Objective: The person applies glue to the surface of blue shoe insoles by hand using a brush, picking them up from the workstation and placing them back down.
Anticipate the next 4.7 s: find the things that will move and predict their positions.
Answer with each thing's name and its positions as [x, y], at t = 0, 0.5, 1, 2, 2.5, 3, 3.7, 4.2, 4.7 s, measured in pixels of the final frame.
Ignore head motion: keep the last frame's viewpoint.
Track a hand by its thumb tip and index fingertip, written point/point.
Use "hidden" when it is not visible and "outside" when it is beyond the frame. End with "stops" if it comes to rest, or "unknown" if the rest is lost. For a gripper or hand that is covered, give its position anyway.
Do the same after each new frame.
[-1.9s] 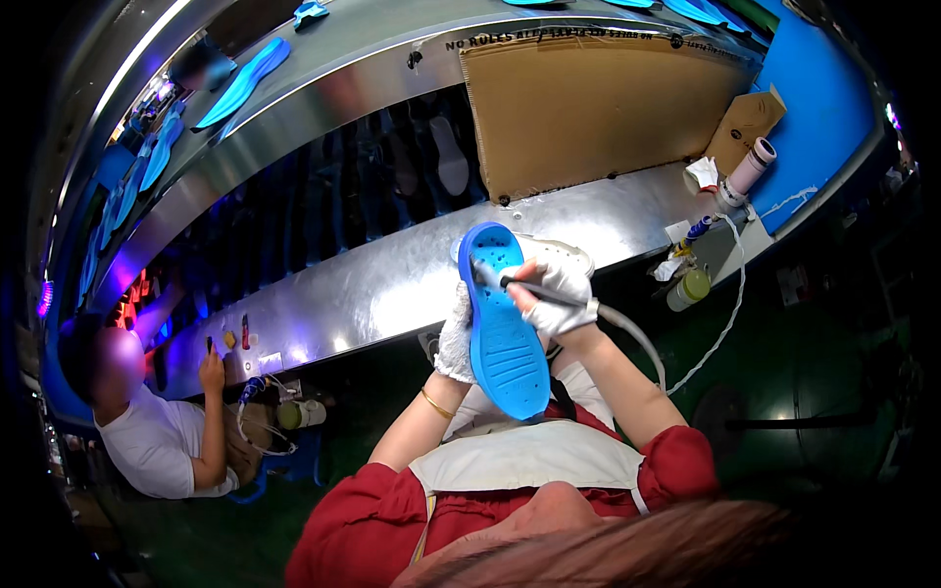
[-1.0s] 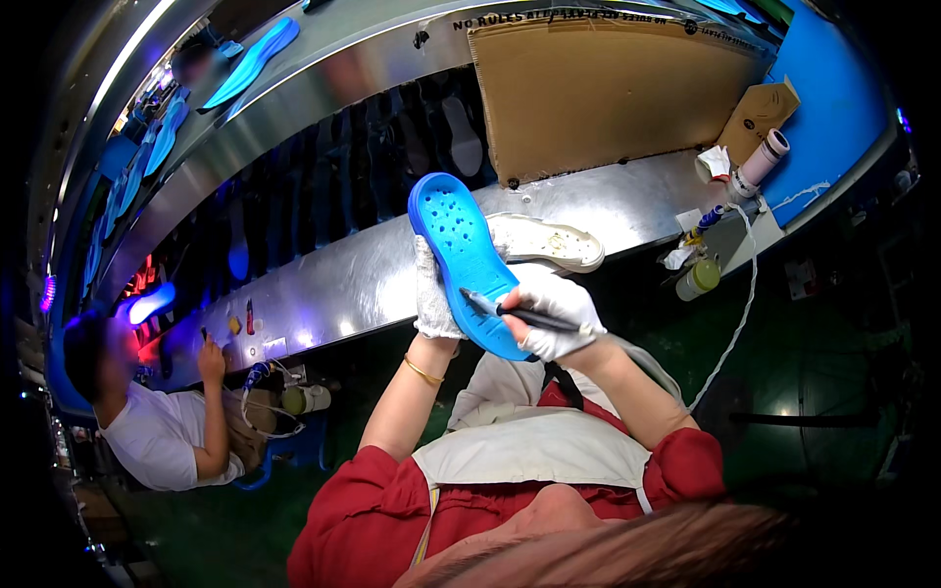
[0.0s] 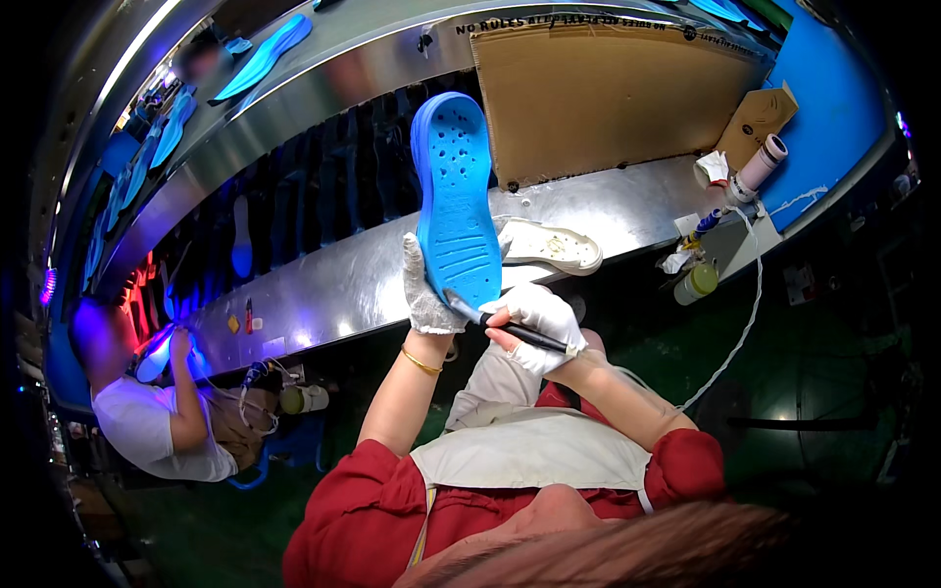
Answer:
glue brush with hose: [507, 326] [527, 300] [512, 300] [552, 268] [615, 187] [595, 212] [604, 240] [575, 253] [578, 258]
blue shoe sole: [456, 203] [460, 201] [473, 199] [511, 245] [511, 247] [492, 232] outside stops
blue shoe sole: [263, 59] [263, 59] [263, 59] [263, 59] [263, 59] [263, 59] [263, 59] [273, 23] [117, 195]
left hand: [396, 244]/[468, 213] [397, 223]/[464, 200] [402, 200]/[481, 190] [478, 208]/[511, 223] [462, 232]/[506, 233] [440, 240]/[486, 229] outside [271, 77]/[264, 78] [129, 175]/[167, 166]
right hand: [496, 329]/[497, 322] [510, 308]/[510, 302] [508, 315]/[508, 307] [546, 288]/[544, 278] [588, 193]/[593, 187] [573, 227]/[578, 220] [593, 255]/[608, 249] [561, 266]/[567, 257] [558, 266]/[568, 260]

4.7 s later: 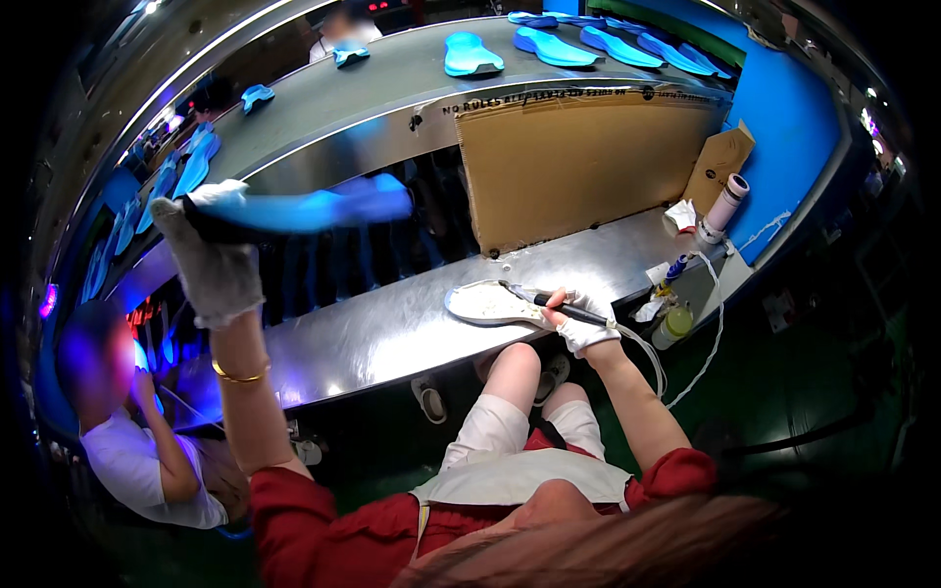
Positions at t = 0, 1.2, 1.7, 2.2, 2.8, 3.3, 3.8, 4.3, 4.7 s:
glue brush with hose: [559, 306] [511, 340] [507, 391] [507, 374] [513, 354] [502, 358] [501, 355] [511, 315] [524, 312]
blue shoe sole: [294, 210] [480, 363] [467, 381] [454, 332] [399, 293] [426, 279] [462, 291] [461, 294] [392, 277]
left hand: [172, 210]/[210, 210] [417, 328]/[468, 307] [410, 336]/[477, 330] [406, 337]/[474, 320] [347, 329]/[415, 266] [374, 313]/[449, 265] [452, 261]/[472, 277] [455, 263]/[468, 280] [338, 255]/[401, 237]
right hand: [542, 314]/[550, 308] [491, 349]/[496, 331] [495, 396]/[499, 385] [500, 378]/[503, 372] [500, 364]/[500, 355] [500, 369]/[501, 360] [491, 373]/[489, 365] [503, 338]/[500, 334] [509, 326]/[516, 317]

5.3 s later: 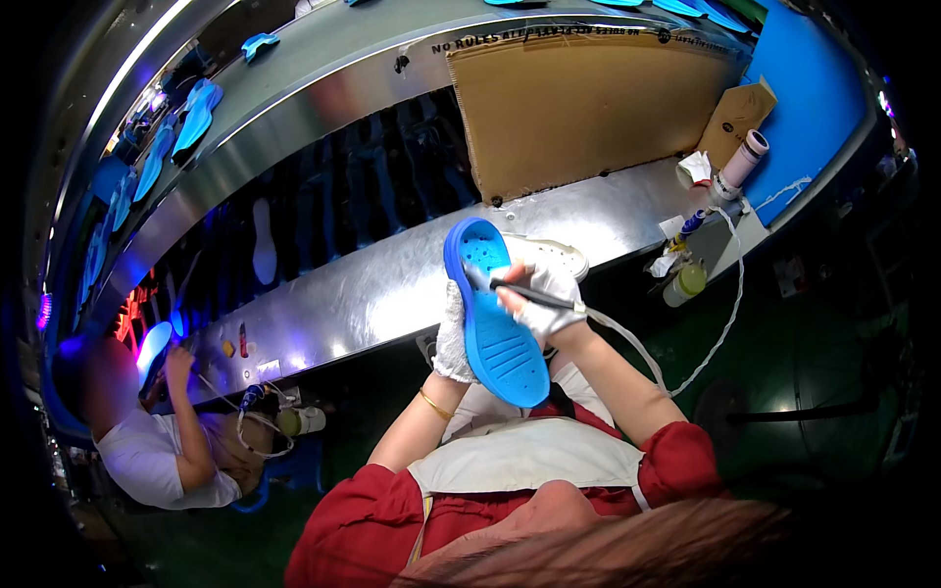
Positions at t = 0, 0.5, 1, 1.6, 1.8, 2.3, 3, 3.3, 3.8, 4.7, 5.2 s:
glue brush with hose: [522, 293] [521, 321] [499, 351] [513, 329] [504, 336] [512, 327] [495, 328] [511, 333] [522, 308] [544, 288] [573, 224]
blue shoe sole: [494, 313] [475, 299] [448, 278] [453, 238] [440, 230] [445, 227] [452, 220] [476, 240] [495, 267] [501, 276] [488, 266]
left hand: [445, 286]/[499, 274] [422, 271]/[479, 250] [396, 255]/[453, 235] [391, 274]/[465, 242] [381, 276]/[450, 237] [386, 256]/[448, 232] [381, 233]/[442, 221] [416, 228]/[459, 236] [458, 235]/[488, 246] [467, 245]/[497, 254] [443, 242]/[493, 245]
right hand: [504, 295]/[509, 282] [504, 325]/[504, 312] [490, 356]/[491, 340] [498, 337]/[501, 325] [491, 345]/[495, 334] [498, 341]/[499, 330] [496, 341]/[492, 334] [502, 356]/[500, 347] [509, 329]/[505, 324] [534, 314]/[529, 303] [554, 233]/[558, 227]

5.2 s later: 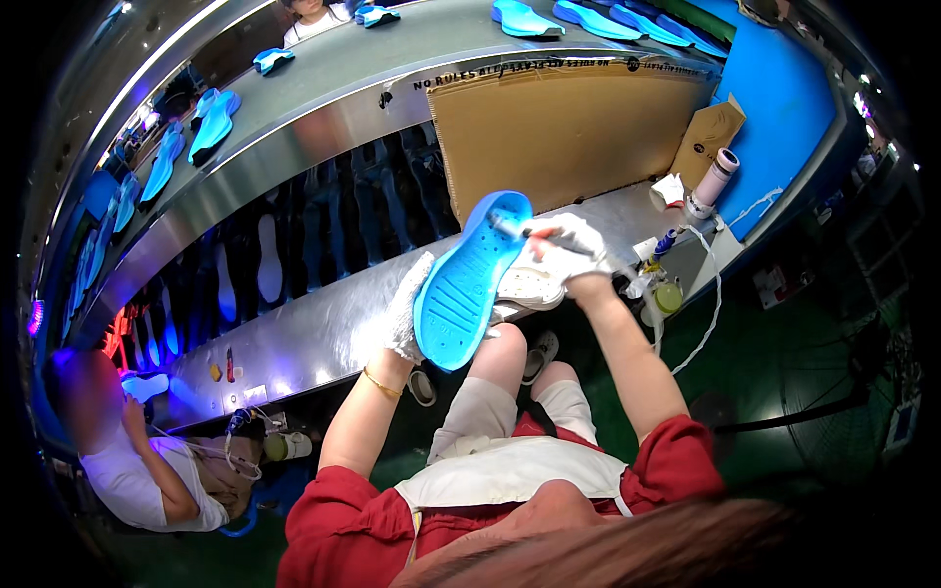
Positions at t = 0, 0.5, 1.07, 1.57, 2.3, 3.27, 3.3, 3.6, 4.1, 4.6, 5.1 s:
glue brush with hose: [547, 238] [525, 298] [491, 299] [573, 277] [508, 293] [508, 303] [508, 308] [473, 289] [455, 324] [483, 375] [481, 376]
blue shoe sole: [469, 279] [449, 266] [442, 234] [443, 26] [443, 26] [443, 26] [443, 26] [443, 26] [443, 26] hidden hidden
blue shoe sole: [213, 123] [213, 123] [213, 123] [213, 123] [212, 121] [405, 391] [408, 389] [427, 367] [435, 363] [431, 374] [415, 331]
left hand: [428, 256]/[474, 260] [404, 264]/[450, 260] [386, 237]/[447, 234] [387, 42]/[373, 30] [235, 143]/[220, 137] [348, 324]/[414, 303] [351, 327]/[419, 305] [370, 324]/[430, 293] [371, 324]/[432, 300] [375, 337]/[438, 323] [370, 335]/[444, 311]
right hand: [530, 247]/[534, 242] [512, 303]/[511, 298] [490, 292]/[491, 293] [559, 289]/[572, 278] [500, 303]/[508, 290] [503, 316]/[514, 301] [495, 317]/[506, 303] [452, 296]/[463, 284] [444, 337]/[445, 319] [467, 382]/[469, 371] [471, 386]/[474, 375]

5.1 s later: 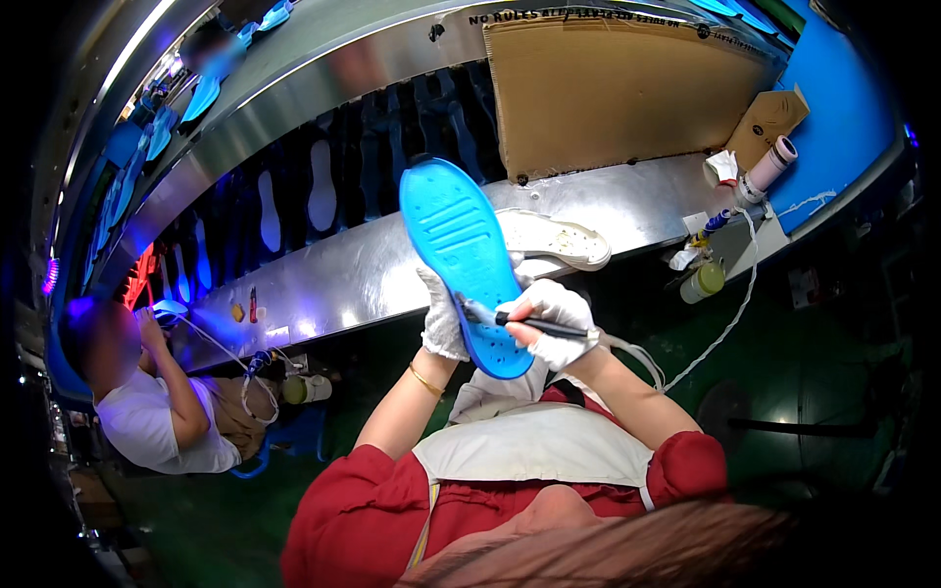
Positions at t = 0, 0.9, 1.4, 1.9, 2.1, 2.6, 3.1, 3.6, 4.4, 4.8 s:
glue brush with hose: [526, 322] [525, 292] [522, 291] [525, 287] [525, 259] [551, 255] [546, 256] [529, 306] [549, 272] [530, 304]
blue shoe sole: [466, 268] [395, 217] [478, 204] [468, 228] [467, 228] [410, 271] [511, 294] [494, 287] [476, 257] [476, 216]
left hand: [412, 268]/[491, 250] [344, 263]/[429, 189] [443, 197]/[493, 202] [471, 187]/[491, 210] [463, 184]/[485, 206] [369, 229]/[413, 202] [464, 258]/[516, 249] [440, 250]/[493, 234] [405, 253]/[481, 228] [412, 245]/[491, 219]
right hand: [514, 331]/[519, 320] [519, 304]/[522, 294] [515, 310]/[512, 301] [513, 301]/[508, 297] [516, 282]/[513, 274] [541, 264]/[549, 246] [527, 264]/[533, 249] [514, 307]/[516, 293] [531, 281]/[531, 271] [514, 305]/[516, 295]

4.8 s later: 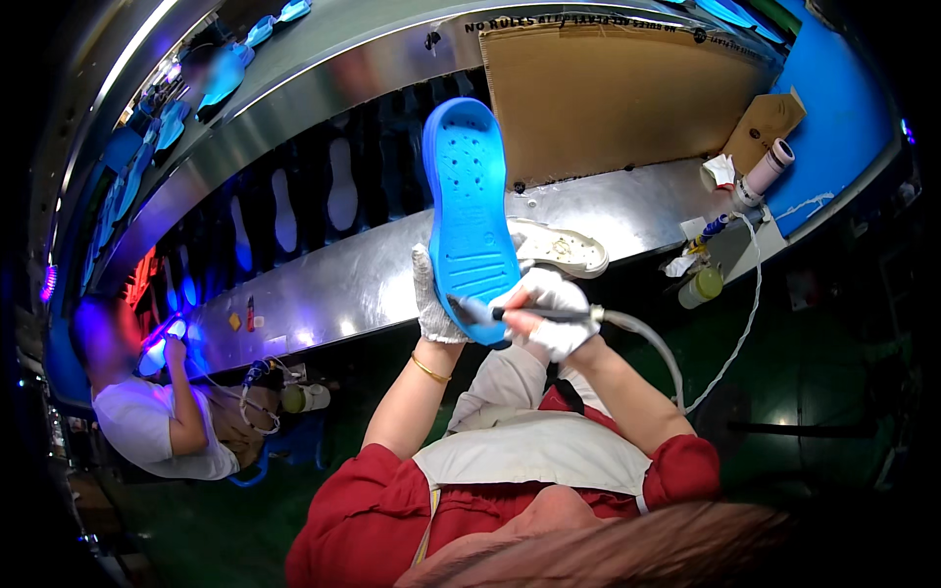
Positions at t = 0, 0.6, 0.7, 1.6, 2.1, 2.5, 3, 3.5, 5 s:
glue brush with hose: [526, 312] [507, 330] [513, 328] [504, 321] [528, 296] [566, 268] [602, 186] [561, 281] [559, 291]
blue shoe sole: [472, 223] [452, 199] [451, 198] [490, 219] [501, 247] [499, 258] [495, 267] [474, 261] [287, 34]
left hand: [408, 252]/[488, 226] [391, 242]/[455, 206] [385, 239]/[449, 201] [438, 200]/[486, 211] [465, 215]/[502, 227] [466, 222]/[503, 237] [440, 250]/[509, 250] [421, 264]/[472, 258] [247, 60]/[242, 51]
right hand: [511, 313]/[512, 302] [502, 335]/[503, 327] [502, 336]/[501, 328] [501, 333]/[497, 327] [517, 317]/[510, 310] [553, 293]/[546, 283] [582, 190]/[585, 185] [539, 292]/[542, 282] [536, 305]/[543, 299]

